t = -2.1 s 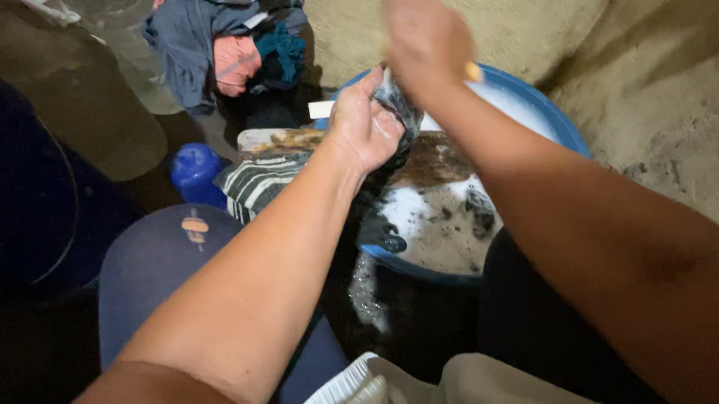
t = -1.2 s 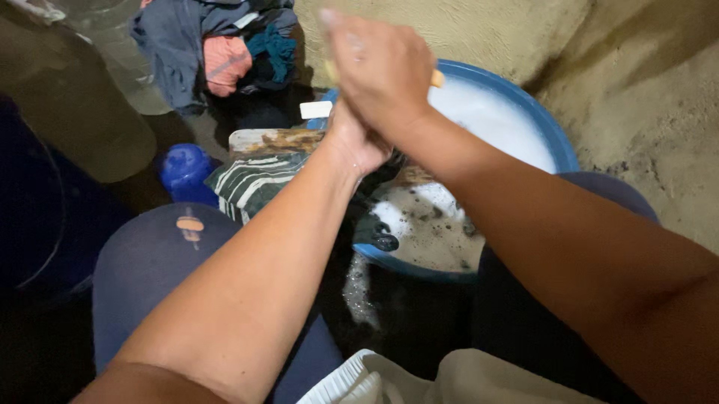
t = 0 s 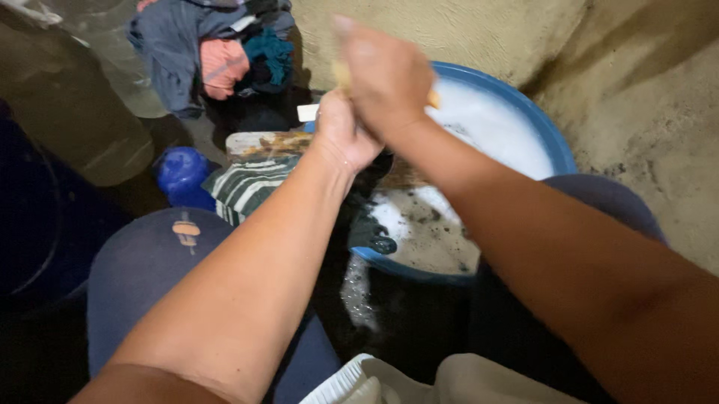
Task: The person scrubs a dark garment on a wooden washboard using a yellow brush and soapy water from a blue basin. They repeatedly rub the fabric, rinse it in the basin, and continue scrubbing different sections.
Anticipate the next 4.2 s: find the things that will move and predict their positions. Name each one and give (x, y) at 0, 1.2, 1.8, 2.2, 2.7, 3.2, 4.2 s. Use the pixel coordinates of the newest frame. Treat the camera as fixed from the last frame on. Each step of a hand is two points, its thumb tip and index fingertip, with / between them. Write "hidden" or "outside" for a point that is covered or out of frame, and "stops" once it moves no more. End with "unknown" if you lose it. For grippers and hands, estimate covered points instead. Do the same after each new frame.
dark green garment with white stripes: (365, 185) (369, 181) (370, 177) (360, 205) (356, 207) (367, 176) (305, 186)
yellow scrub brush: (388, 88) (386, 87) (353, 74) (346, 89) (350, 100) (422, 222) (383, 108)
left hand: (346, 68)/(383, 68) (356, 82)/(377, 80) (358, 80)/(382, 87) (358, 91)/(380, 92) (350, 89)/(376, 93) (348, 104)/(365, 108) (368, 106)/(396, 111)
right hand: (355, 30)/(357, 46) (356, 34)/(360, 52) (369, 27)/(368, 52) (344, 42)/(346, 55) (338, 63)/(341, 75) (425, 194)/(431, 208) (394, 56)/(389, 72)

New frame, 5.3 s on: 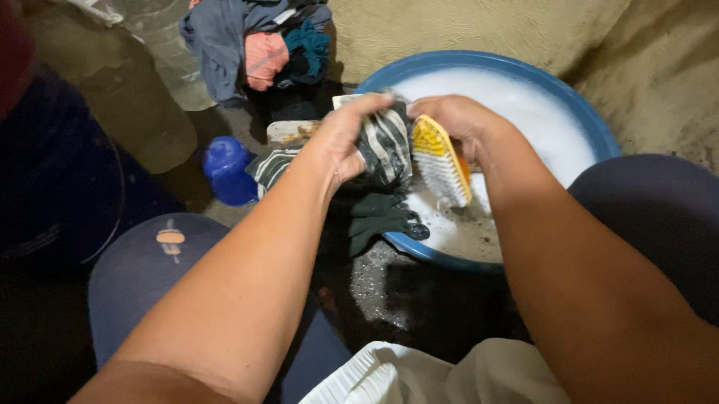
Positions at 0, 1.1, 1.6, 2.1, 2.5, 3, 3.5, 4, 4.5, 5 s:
dark green garment with white stripes: (380, 163) (387, 159) (376, 153) (377, 142) (423, 137) (380, 157) (368, 169) (451, 167) (410, 198) (429, 174)
yellow scrub brush: (442, 162) (435, 135) (445, 185) (418, 214) (528, 164) (405, 218) (463, 197) (571, 158) (455, 211) (521, 151)
left hand: (390, 98)/(400, 106) (370, 87)/(398, 91) (328, 53)/(368, 59) (299, 19)/(350, 21) (311, 11)/(347, 15) (302, 67)/(337, 72) (276, 64)/(307, 70) (297, 66)/(331, 64) (316, 87)/(339, 91) (314, 67)/(318, 69)
right hand: (413, 107)/(409, 122) (416, 71)/(414, 88) (417, 144)/(414, 140) (391, 163)/(395, 171) (492, 117)/(493, 126) (384, 188)/(388, 159) (414, 165)/(409, 154) (579, 96)/(568, 93) (424, 186)/(438, 155) (467, 106)/(478, 104)

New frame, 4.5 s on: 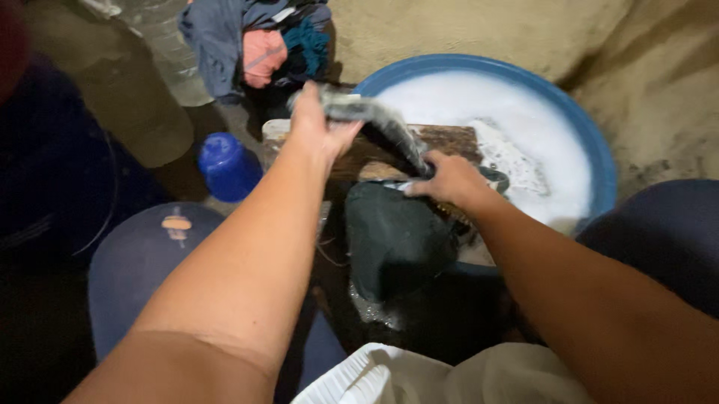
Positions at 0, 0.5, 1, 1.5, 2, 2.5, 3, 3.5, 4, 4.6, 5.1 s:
dark green garment with white stripes: (404, 196) (424, 173) (382, 177) (410, 156) (402, 155) (402, 161) (403, 162) (410, 159) stops
yellow scrub brush: (449, 210) (516, 152) (440, 198) (325, 139) (310, 135) (306, 144) (308, 145) (326, 141) (325, 142) (310, 140) (308, 142)
left hand: (311, 81)/(335, 86) (309, 61)/(313, 62) (293, 140)/(278, 140) (286, 152)/(276, 151) (288, 160)/(279, 159) (287, 165)/(277, 159) (292, 164)/(277, 156) (293, 164)/(284, 158) (295, 163)/(287, 158) (299, 157)/(281, 151) (301, 161)/(286, 153)
right hand: (419, 184)/(434, 154) (464, 105)/(474, 103) (409, 169)/(424, 165) (280, 120)/(293, 116) (284, 121)/(293, 127) (280, 123)/(281, 124) (277, 134)/(282, 135) (293, 128)/(295, 125) (296, 140)/(300, 135) (279, 133)/(288, 135) (280, 132)/(284, 132)

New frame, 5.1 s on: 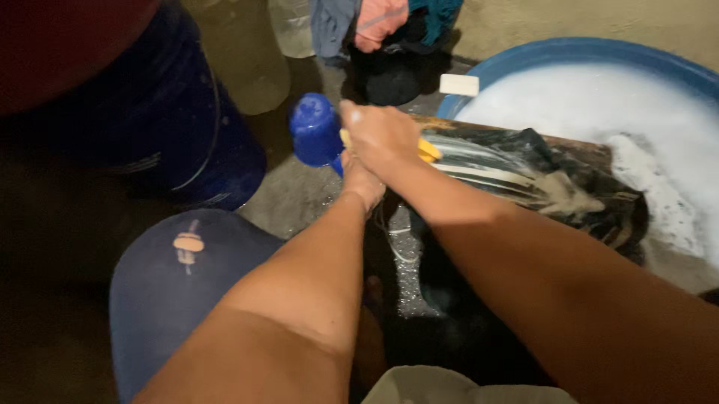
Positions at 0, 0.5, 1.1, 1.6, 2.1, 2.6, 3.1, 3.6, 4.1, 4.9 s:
dark green garment with white stripes: (515, 185) (474, 205) (486, 195) (468, 193) (461, 195) (454, 208) (452, 210) (506, 174) (503, 171) (489, 193)
yellow scrub brush: (398, 145) (522, 193) (557, 168) (532, 185) (519, 184) (493, 174) (486, 173) (461, 162) (444, 154) (584, 215)
left hand: (384, 161)/(369, 148) (379, 168)/(360, 155) (403, 138)/(371, 125) (389, 170)/(361, 140) (383, 170)/(361, 141) (385, 171)/(363, 142) (383, 170)/(361, 141) (385, 161)/(359, 134) (384, 161)/(361, 130) (370, 121)/(361, 115)
right hand: (369, 128)/(374, 127) (504, 166)/(506, 157) (489, 134)/(507, 129) (461, 160)/(462, 151) (445, 156)/(444, 148) (428, 151)/(436, 153) (427, 155)/(419, 131) (398, 145)/(399, 137) (396, 130)/(394, 120) (556, 182)/(570, 173)

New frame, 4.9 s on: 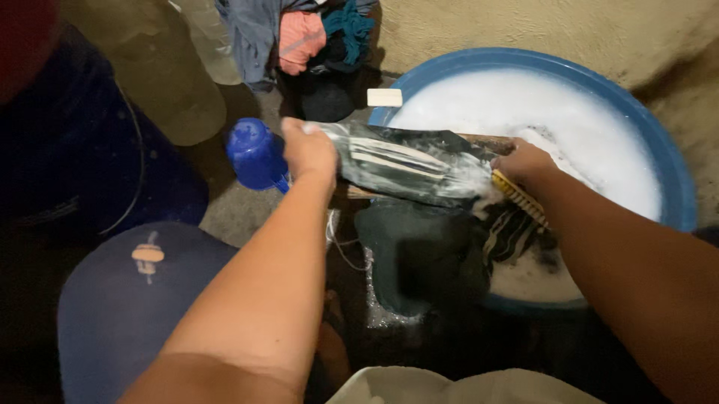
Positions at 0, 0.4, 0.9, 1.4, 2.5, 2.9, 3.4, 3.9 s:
dark green garment with white stripes: (433, 185) (429, 181) (443, 170) (391, 183) (450, 169) (400, 183) (397, 178) (407, 187)
yellow scrub brush: (519, 195) (515, 164) (383, 143) (433, 155) (377, 149) (459, 164) (462, 157) (457, 177)
left hand: (312, 130)/(303, 125) (264, 130)/(255, 129) (328, 153)/(304, 129) (331, 154)/(312, 125) (319, 146)/(300, 122) (308, 151)/(288, 137) (305, 151)/(288, 137) (300, 150)/(274, 146)
right hand: (490, 168)/(502, 159) (495, 130)/(495, 136) (334, 121)/(344, 116) (379, 127)/(385, 130) (337, 127)/(336, 122) (405, 131)/(412, 143) (404, 135)/(412, 131) (434, 128)/(446, 152)

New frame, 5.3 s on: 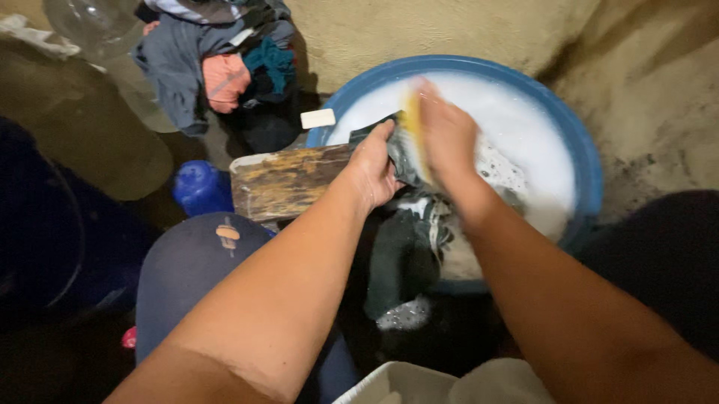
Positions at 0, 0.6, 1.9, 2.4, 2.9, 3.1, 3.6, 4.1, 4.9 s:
dark green garment with white stripes: (410, 213) (421, 215) (403, 224) (412, 226) (409, 238) (404, 217) (412, 222) (412, 211) (413, 235)
yellow scrub brush: (417, 135) (422, 102) (421, 154) (402, 92) (356, 91) (428, 148) (480, 153) (497, 148) (357, 135)
left hand: (394, 119)/(415, 127) (398, 105)/(424, 105) (374, 104)/(410, 106) (392, 115)/(418, 116) (389, 112)/(417, 114) (361, 90)/(391, 91) (398, 85)/(413, 96) (381, 115)/(386, 127) (377, 102)/(398, 101)
right hand: (422, 96)/(423, 113) (406, 73)/(425, 103) (417, 92)/(418, 126) (396, 52)/(406, 76) (375, 53)/(382, 81) (420, 101)/(431, 119) (416, 112)/(419, 125) (454, 86)/(456, 100) (356, 78)/(374, 92)

